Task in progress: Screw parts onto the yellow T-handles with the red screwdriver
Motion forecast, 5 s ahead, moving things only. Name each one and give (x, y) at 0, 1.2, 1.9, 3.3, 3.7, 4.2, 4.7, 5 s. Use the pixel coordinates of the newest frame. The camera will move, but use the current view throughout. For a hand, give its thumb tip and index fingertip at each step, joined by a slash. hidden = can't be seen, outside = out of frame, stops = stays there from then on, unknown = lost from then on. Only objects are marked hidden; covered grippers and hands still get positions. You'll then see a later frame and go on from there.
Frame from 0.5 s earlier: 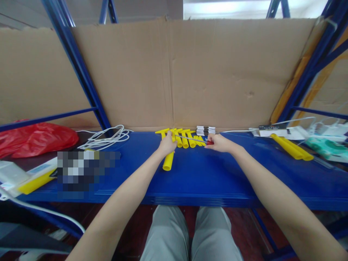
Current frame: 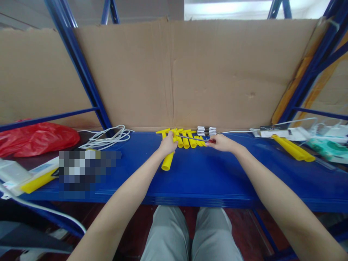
yellow T-handle: (169, 157) (167, 139) (168, 139) (167, 139) (167, 141) (162, 158) stops
red screwdriver: (207, 141) (202, 135) (207, 139) (206, 140) (206, 141) (207, 145) stops
left hand: (176, 142)/(174, 136) (173, 130)/(172, 123) (172, 133)/(175, 123) (171, 132)/(172, 123) (172, 134)/(173, 125) (174, 144)/(173, 137) stops
right hand: (206, 143)/(211, 147) (205, 139)/(207, 137) (208, 144)/(209, 141) (206, 144)/(209, 141) (208, 143)/(209, 144) (207, 147)/(210, 149) (209, 150)/(212, 147) (208, 147)/(210, 150)

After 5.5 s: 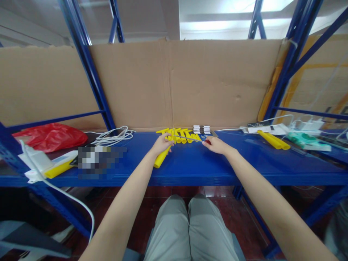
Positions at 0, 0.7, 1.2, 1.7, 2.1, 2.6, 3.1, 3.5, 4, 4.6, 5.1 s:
right hand: (203, 143)/(205, 144) (203, 143)/(206, 146) (205, 145)/(208, 144) (211, 146)/(207, 146) (210, 146)/(208, 146) (208, 143)/(209, 143) (209, 143)/(208, 144) (209, 143)/(208, 143) (209, 143)/(208, 143) (208, 146)/(208, 147) (205, 144)/(205, 143)

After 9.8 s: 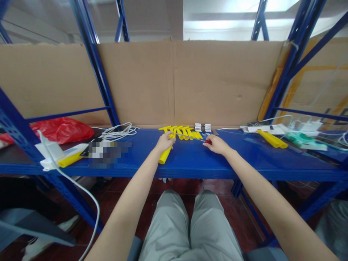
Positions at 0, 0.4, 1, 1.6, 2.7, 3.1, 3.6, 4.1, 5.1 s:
right hand: (203, 142)/(206, 143) (206, 144)/(207, 145) (179, 135)/(177, 135) (179, 134)/(177, 135) (182, 135)/(179, 136) (188, 132)/(185, 132) (209, 130)/(207, 130) (213, 135)/(212, 135) (211, 133)/(211, 132)

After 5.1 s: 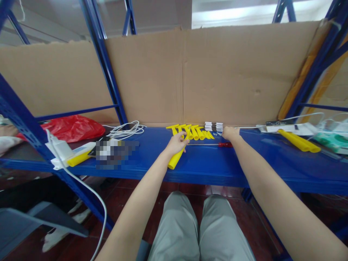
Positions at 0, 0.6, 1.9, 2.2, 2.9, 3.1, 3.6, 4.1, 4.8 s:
yellow T-handle: (177, 154) (177, 155) (214, 139) (203, 133) (181, 138) (180, 139) (182, 141) stops
thin metal blade: hidden hidden hidden hidden (200, 128) (199, 130) (202, 132) (205, 136) (207, 134)
small yellow clamp plate: hidden hidden hidden hidden (196, 130) (196, 132) (198, 133) (201, 137) (200, 136)
left hand: (189, 141)/(188, 134) (188, 141)/(188, 134) (218, 132)/(224, 134) (206, 124)/(209, 123) (189, 135)/(195, 130) (190, 137)/(195, 132) (192, 138)/(198, 135) stops
right hand: (223, 133)/(223, 132) (224, 133)/(223, 132) (236, 126)/(232, 127) (222, 137)/(219, 137) (224, 137)/(215, 136) (223, 138)/(214, 138) (219, 136)/(212, 135) (204, 137)/(205, 142) (210, 136)/(209, 137)

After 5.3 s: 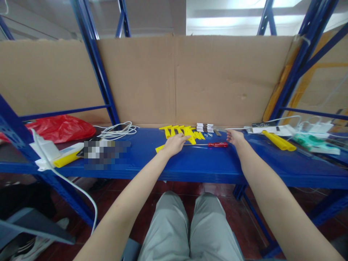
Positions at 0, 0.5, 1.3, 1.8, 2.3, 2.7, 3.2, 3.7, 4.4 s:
small yellow clamp plate: (191, 136) (191, 137) (191, 137) (191, 137) (191, 137) (191, 137) (192, 138) (207, 126) (204, 132)
right hand: (225, 130)/(227, 130) (223, 133)/(224, 132) (218, 137)/(216, 134) (219, 136)/(218, 133) (202, 133)/(197, 127) (198, 139)/(186, 135) (197, 139)/(187, 136) (207, 130)/(204, 121) (205, 135)/(203, 133)

